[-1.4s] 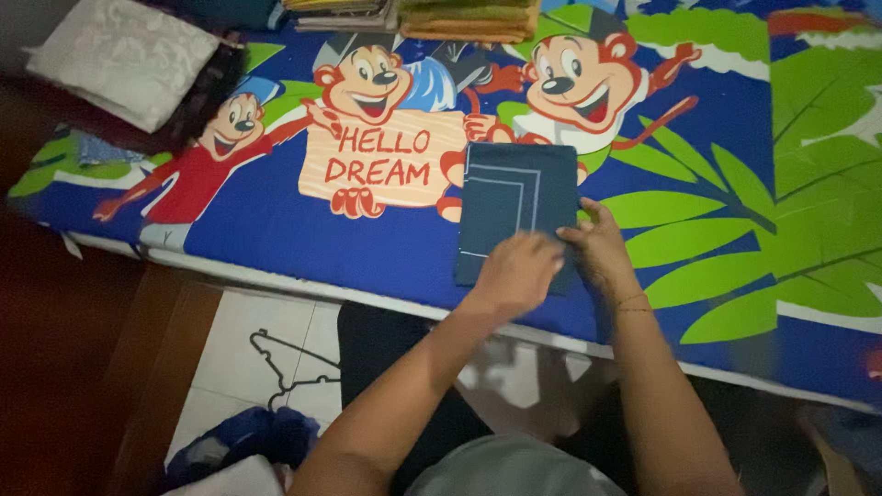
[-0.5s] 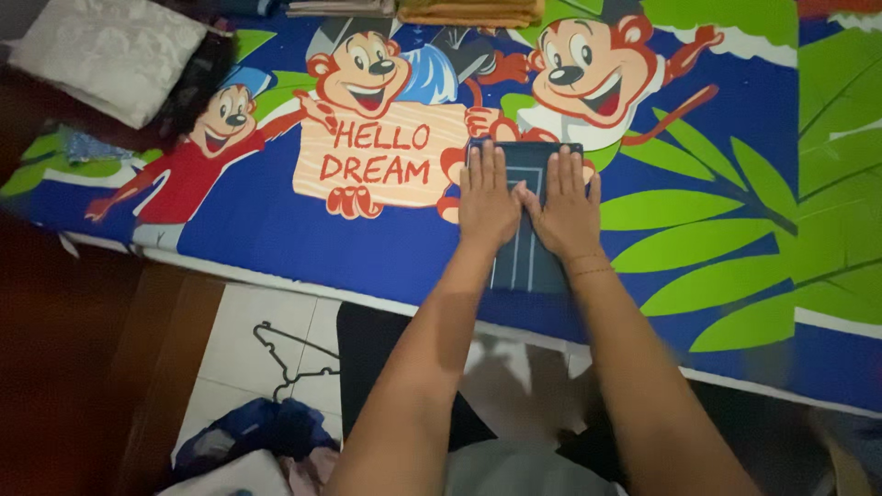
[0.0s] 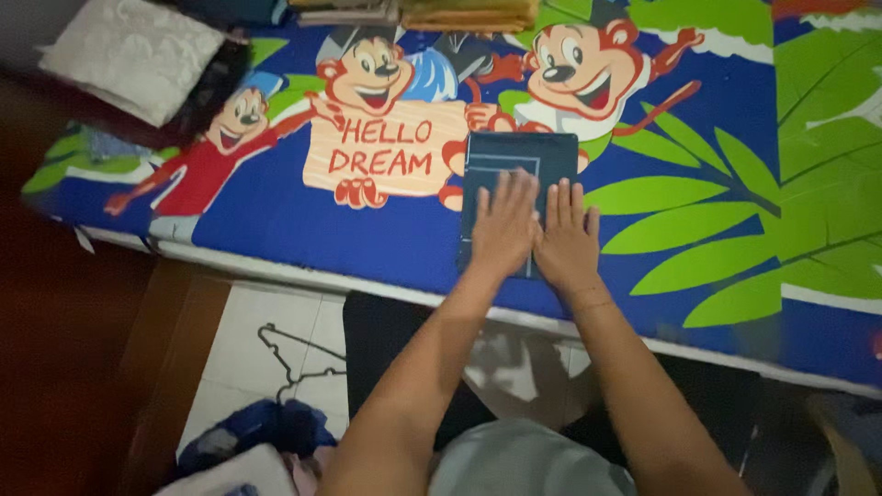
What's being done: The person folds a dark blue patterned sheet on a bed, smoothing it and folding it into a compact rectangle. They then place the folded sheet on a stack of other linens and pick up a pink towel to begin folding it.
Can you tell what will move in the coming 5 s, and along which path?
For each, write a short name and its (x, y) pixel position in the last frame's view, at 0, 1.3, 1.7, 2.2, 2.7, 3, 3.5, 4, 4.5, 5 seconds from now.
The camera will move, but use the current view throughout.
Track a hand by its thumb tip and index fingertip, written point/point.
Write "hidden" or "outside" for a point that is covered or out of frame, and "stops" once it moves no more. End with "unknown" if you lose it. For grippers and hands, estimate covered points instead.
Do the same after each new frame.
folded dark blue cloth with white lines: (520, 205) (504, 239) (421, 164) outside outside outside outside outside stops
left hand: (532, 218)/(525, 180) (460, 254)/(451, 224) (378, 181)/(376, 158) outside outside outside outside (346, 48)/(325, 11) (538, 287)/(555, 248) (645, 328)/(662, 284)
right hand: (534, 221)/(556, 186) (547, 261)/(564, 233) (472, 192)/(492, 143) outside outside outside outside (349, 62)/(341, 20) (571, 206)/(601, 174) (677, 309)/(717, 288)

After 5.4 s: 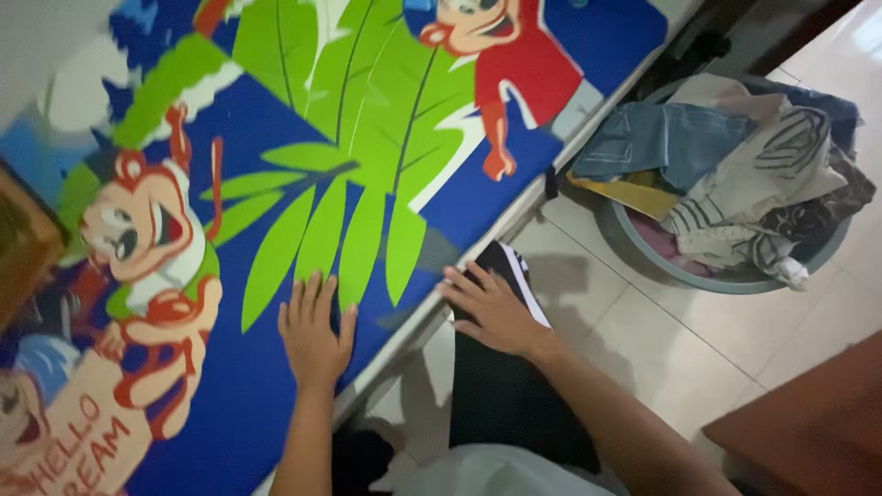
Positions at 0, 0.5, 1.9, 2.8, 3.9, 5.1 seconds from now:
blue, mustard and white pillowcase: (655, 154) (662, 119) outside (144, 352) (239, 428) (274, 430)
left hand: (352, 307)/(331, 277) (359, 312)/(335, 285) outside (298, 453)/(286, 428) (139, 402)/(173, 379) (309, 369)/(292, 345)
right hand: (457, 323)/(446, 279) (642, 162)/(635, 163) (210, 283)/(123, 297) (243, 294)/(202, 268) (267, 395)/(254, 362) (264, 423)/(228, 412)

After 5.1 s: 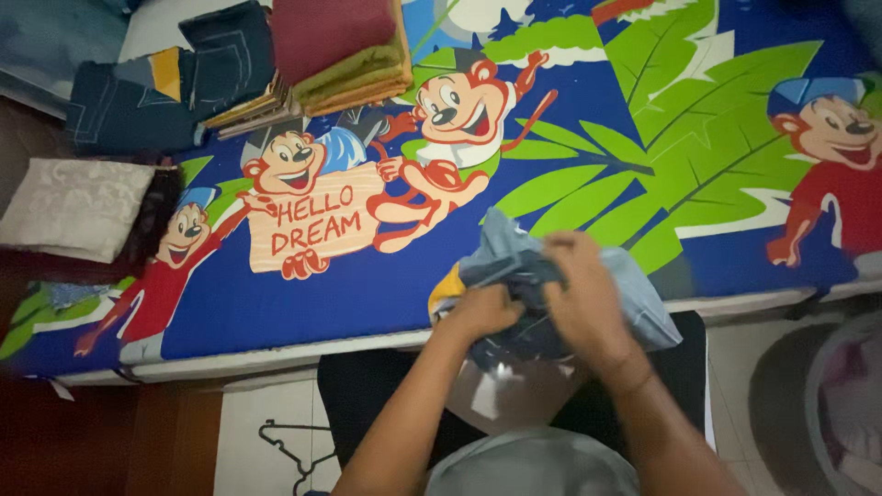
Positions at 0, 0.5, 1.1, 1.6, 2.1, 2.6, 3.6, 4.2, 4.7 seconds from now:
blue, mustard and white pillowcase: (537, 292) (534, 287) (543, 305) (538, 290) (538, 300) (535, 306) (515, 270) (498, 248) (527, 288)
left hand: (529, 285)/(527, 261) (489, 259)/(476, 231) (504, 277)/(513, 265) (510, 288)/(483, 243) (499, 283)/(493, 255) (492, 271)/(495, 270) (390, 224)/(384, 209) (541, 267)/(543, 261) (547, 251)/(545, 239)
right hand: (552, 280)/(542, 254) (489, 317)/(496, 283) (519, 277)/(515, 267) (582, 235)/(562, 239) (576, 265)/(556, 242) (562, 299)/(537, 254) (644, 241)/(649, 216) (544, 275)/(555, 255) (588, 301)/(575, 277)

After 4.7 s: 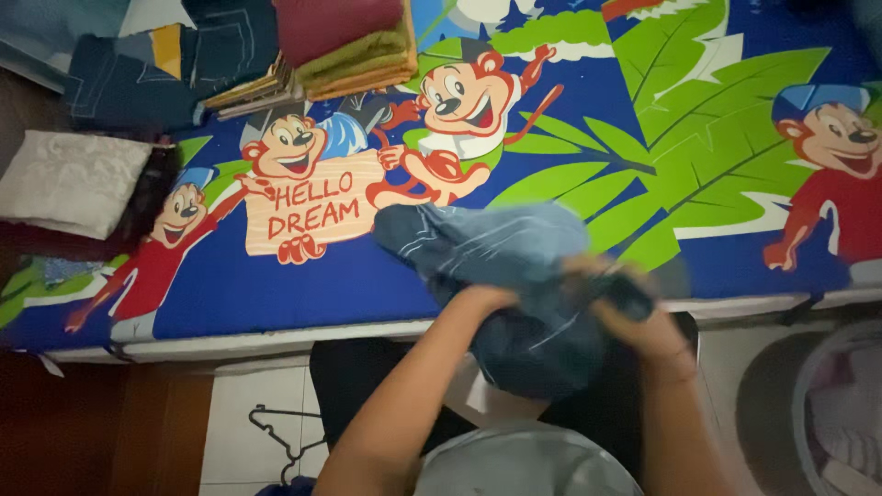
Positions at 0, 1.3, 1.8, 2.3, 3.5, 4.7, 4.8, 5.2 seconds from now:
blue, mustard and white pillowcase: (521, 282) (535, 270) (520, 274) (519, 274) (525, 280) stops
left hand: (542, 246)/(541, 234) (464, 292)/(438, 242) (416, 242)/(421, 245) (452, 266)/(438, 248) (408, 240)/(415, 232) (495, 253)/(484, 220) (482, 235)/(470, 225) (476, 228)/(475, 213)
right hand: (581, 297)/(569, 273) (473, 262)/(468, 250) (525, 237)/(536, 238) (509, 256)/(501, 249) (563, 214)/(544, 220) (540, 216)/(545, 214) (565, 203)/(564, 204) (483, 302)/(500, 224)

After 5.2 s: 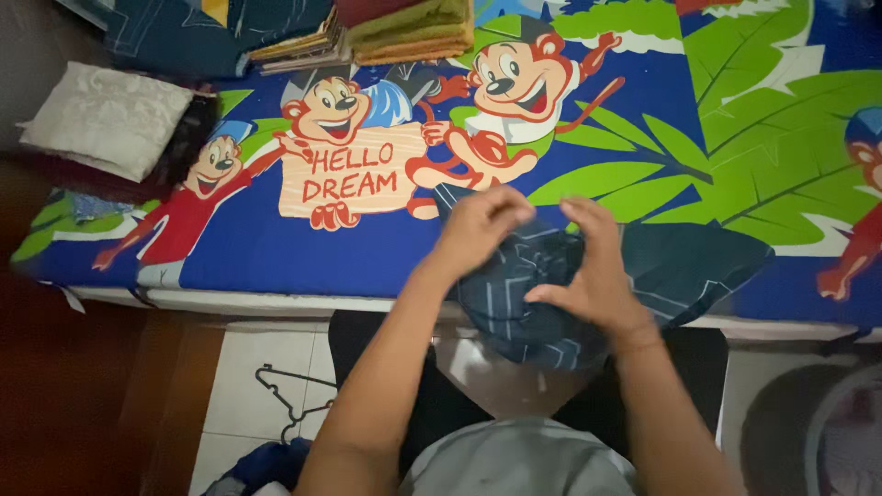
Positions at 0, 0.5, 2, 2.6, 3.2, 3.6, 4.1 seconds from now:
blue, mustard and white pillowcase: (579, 276) (571, 281) (547, 185) (555, 185) (543, 184) (526, 174) (491, 160)
left hand: (535, 220)/(533, 204) (480, 212)/(486, 198) (380, 219)/(378, 209) (444, 192)/(445, 173) (387, 170)/(389, 175) (361, 113)/(357, 105) (392, 230)/(346, 207)
right hand: (531, 296)/(563, 219) (626, 251)/(633, 242) (750, 225)/(743, 207) (445, 141)/(450, 153) (460, 123)/(448, 118) (457, 130)/(444, 126) (451, 152)/(452, 156)

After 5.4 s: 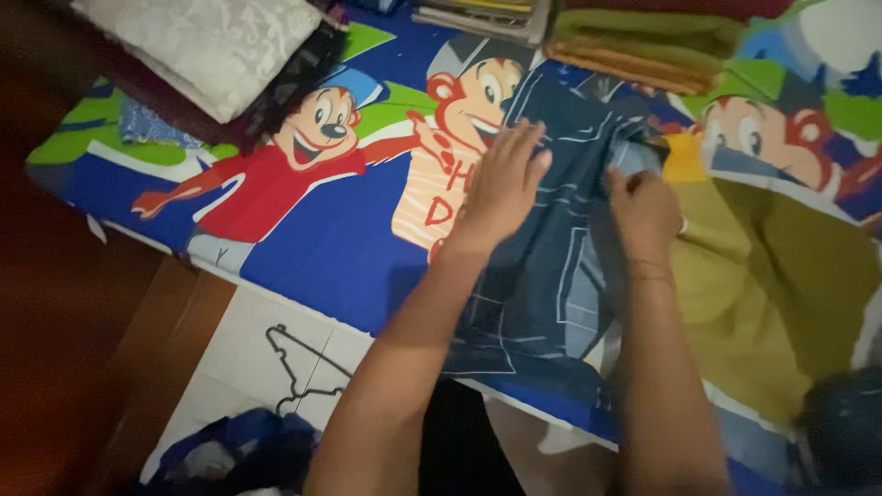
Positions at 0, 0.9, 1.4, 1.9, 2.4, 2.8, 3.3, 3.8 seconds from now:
blue, mustard and white pillowcase: (668, 276) (680, 306) (704, 326) (692, 324) (768, 375) (799, 379) (824, 389) (826, 381)
left hand: (547, 158)/(538, 122) (694, 163)/(646, 131) (659, 160)/(672, 130) outside outside outside outside outside
right hand: (607, 166)/(625, 182) outside outside outside outside outside outside outside

